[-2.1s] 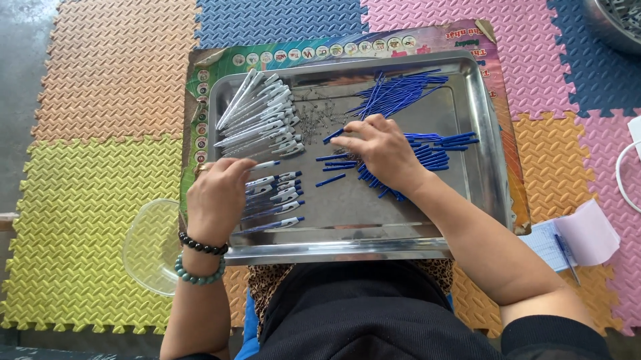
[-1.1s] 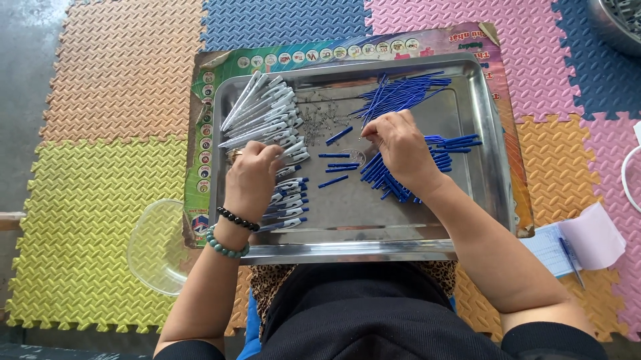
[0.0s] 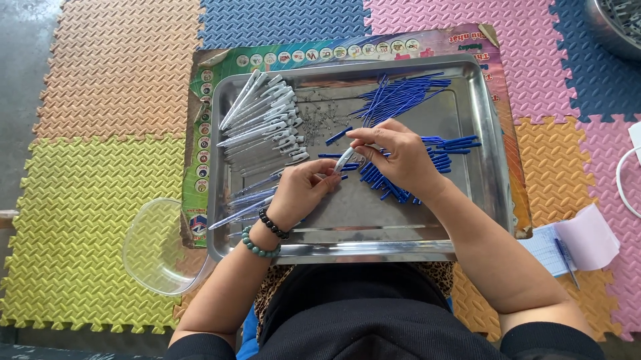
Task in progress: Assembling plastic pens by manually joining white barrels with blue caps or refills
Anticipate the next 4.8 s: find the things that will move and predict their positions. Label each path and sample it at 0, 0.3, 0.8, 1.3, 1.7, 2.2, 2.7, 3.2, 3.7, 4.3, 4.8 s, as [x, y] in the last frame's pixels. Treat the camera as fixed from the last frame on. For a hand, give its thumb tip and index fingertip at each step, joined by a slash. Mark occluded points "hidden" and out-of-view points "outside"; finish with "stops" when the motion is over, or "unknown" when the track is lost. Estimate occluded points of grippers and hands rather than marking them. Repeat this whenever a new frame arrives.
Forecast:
thin blue ink refill: hidden [392, 122] [387, 127] [371, 140] [360, 144] hidden hidden hidden hidden hidden hidden
short blue pen plunger: hidden hidden hidden hidden hidden [368, 164] [364, 142] [364, 150] [362, 148] [360, 150] hidden
left hand: [338, 180]/[340, 165] [335, 174]/[337, 160] [332, 176]/[335, 161] [333, 177]/[337, 162] [337, 180]/[340, 165] [325, 168]/[328, 149] [332, 178]/[337, 159] [334, 182]/[342, 162] stops
right hand: [358, 148]/[350, 133] [395, 129]/[392, 122] [388, 125]/[386, 123] [375, 136]/[369, 130] [366, 144]/[354, 138] [368, 155]/[359, 149] [371, 140]/[366, 132] [370, 144]/[370, 131] [368, 142]/[369, 136] [361, 146]/[356, 150] [359, 145]/[359, 155]

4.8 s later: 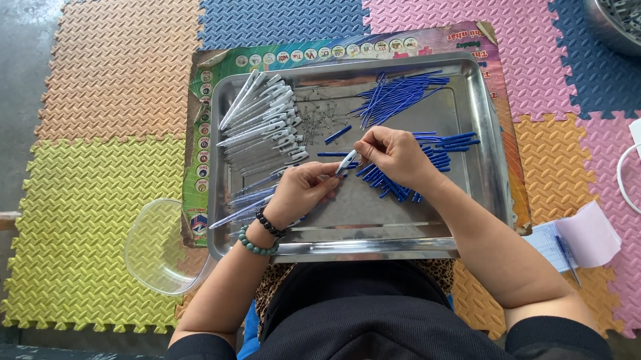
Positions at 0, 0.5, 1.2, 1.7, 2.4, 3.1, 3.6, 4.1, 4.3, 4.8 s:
white and clear pen barrel: [337, 172] [338, 174] [255, 175] hidden hidden hidden hidden hidden hidden hidden
white and clear pen barrel: hidden hidden hidden [270, 158] [278, 162] [332, 166] [330, 166] [331, 167] [332, 168] [339, 175]
thin blue ink refill: hidden hidden hidden hidden hidden hidden [394, 135] [388, 131] [375, 136] [366, 144]
left hand: [335, 183]/[340, 164] [337, 185]/[342, 167] [248, 175]/[258, 169] [267, 168]/[270, 164] [277, 168]/[280, 162] [326, 178]/[334, 167] [331, 177]/[334, 165] [330, 183]/[333, 170] [330, 183]/[333, 169] [334, 188]/[336, 174]
right hand: [358, 144]/[358, 153] [356, 139]/[363, 161] [346, 147]/[329, 145] [346, 150]/[350, 143] [359, 143]/[353, 136] [357, 141]/[352, 135] [394, 135]/[393, 130] [390, 129]/[390, 128] [384, 130]/[378, 129] [378, 134]/[366, 131]

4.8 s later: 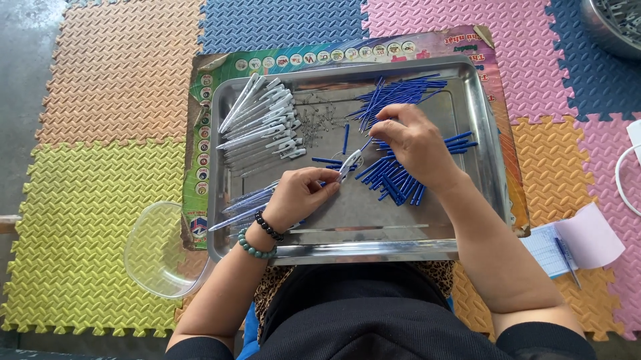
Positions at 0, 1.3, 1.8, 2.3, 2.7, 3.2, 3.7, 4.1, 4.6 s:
white and clear pen barrel: [340, 176] [317, 158] [321, 161] [328, 165] [332, 169] stops
short blue pen plunger: [346, 139] [354, 147] [350, 149] [355, 135] [364, 141] [366, 151] [367, 146] [363, 152] hidden
left hand: [334, 188]/[337, 175] [320, 167]/[317, 151] [324, 170]/[321, 154] [329, 177]/[328, 158] [332, 180]/[335, 163] stops
right hand: [379, 135]/[367, 132] [369, 123]/[361, 122] [348, 143]/[352, 139] [362, 133]/[358, 129] [370, 129]/[367, 131] [362, 142]/[365, 147] [379, 139]/[369, 132] [366, 148]/[358, 144] [362, 143]/[363, 168]

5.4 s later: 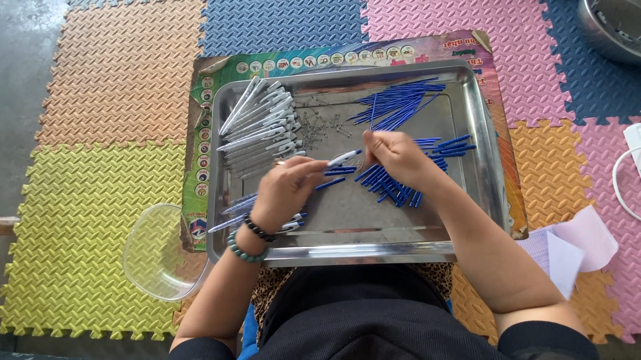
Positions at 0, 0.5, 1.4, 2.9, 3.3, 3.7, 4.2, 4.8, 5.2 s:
white and clear pen barrel: [327, 165] [262, 185] hidden hidden hidden hidden hidden hidden hidden
white and clear pen barrel: hidden hidden [314, 159] [318, 162] [318, 153] [309, 152] [297, 150] [318, 155] [327, 158]
thin blue ink refill: hidden [372, 123] [359, 133] [319, 164] [317, 157] [331, 147] [349, 136] [342, 140] [342, 140]
left hand: [318, 176]/[328, 164] [247, 177]/[255, 164] [312, 165]/[316, 154] [321, 170]/[324, 152] [321, 166]/[321, 146] [303, 165]/[312, 165] [288, 154]/[297, 145] [311, 162]/[317, 149] [317, 166]/[325, 153]
right hand: [366, 130]/[366, 167] [376, 129]/[363, 130] [364, 131]/[359, 126] [373, 147]/[373, 145] [364, 142]/[361, 137] [342, 128]/[345, 121] [369, 121]/[365, 117] [357, 135]/[352, 127] [359, 139]/[352, 128]

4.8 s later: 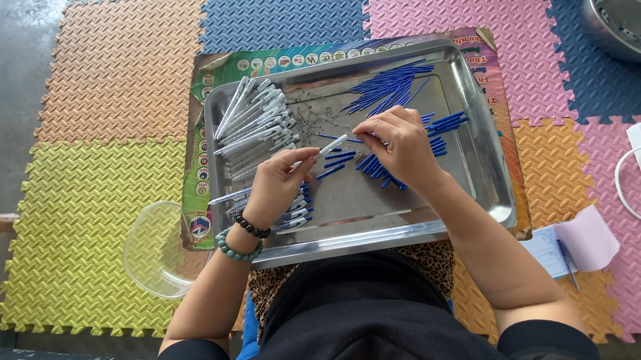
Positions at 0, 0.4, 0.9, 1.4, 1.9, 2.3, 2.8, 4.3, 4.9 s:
white and clear pen barrel: [319, 155] [327, 158] [307, 147] [342, 170] [345, 178] [359, 190] [360, 191] [347, 182] [353, 187]
thin blue ink refill: [343, 139] [343, 139] [343, 139] [357, 151] [415, 125] [406, 135] [400, 148] hidden hidden
short blue pen plunger: hidden hidden hidden hidden hidden hidden hidden [394, 194] [363, 144]
stainless steel tray: [355, 152] [355, 152] [354, 163] [361, 163] stops
left hand: [311, 162]/[318, 149] [318, 167]/[325, 153] [304, 151]/[315, 139] [341, 180]/[345, 165] [344, 187]/[348, 173] [357, 199]/[363, 186] [358, 201]/[363, 188] [347, 191]/[353, 177] [351, 197]/[359, 184]
right hand: [358, 136]/[353, 127] [361, 139]/[353, 129] [365, 214]/[359, 208] [379, 161]/[380, 156] [406, 132]/[408, 123] [427, 108]/[425, 104] [419, 114]/[416, 113] [398, 201]/[402, 195] [379, 159]/[366, 135]

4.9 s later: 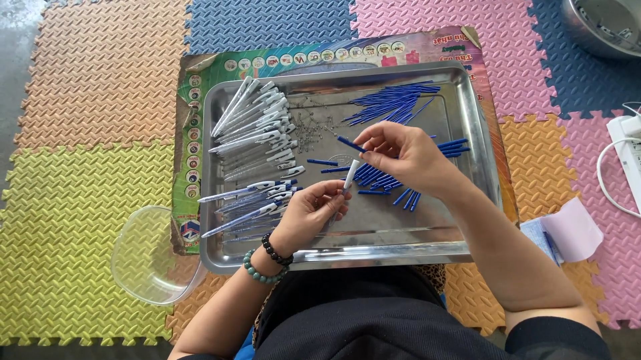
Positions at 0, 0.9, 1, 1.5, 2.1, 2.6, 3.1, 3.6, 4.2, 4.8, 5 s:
white and clear pen barrel: [344, 188] [342, 186] [342, 186] [343, 187] [346, 189] [345, 189] [345, 189] [347, 190] [324, 182] [254, 172] hidden
short blue pen plunger: [352, 145] [359, 160] [360, 151] [368, 144] [367, 149] [368, 155] hidden hidden hidden hidden hidden
left hand: [341, 198]/[349, 184] [339, 193]/[348, 181] [339, 193]/[349, 181] [341, 194]/[349, 182] [341, 198]/[348, 184] [339, 197]/[348, 183] [339, 196]/[346, 183] [339, 199]/[346, 184] [316, 192]/[327, 177] [253, 168]/[260, 163] [264, 174]/[263, 168]
right hand: [368, 159]/[355, 136] [362, 183]/[348, 130] [361, 173]/[349, 126] [373, 141]/[365, 125] [375, 139]/[367, 133] [376, 149]/[368, 148] [370, 153]/[363, 162] [368, 149]/[372, 172] [363, 142]/[360, 170] [351, 149]/[346, 142] [352, 149]/[348, 140]

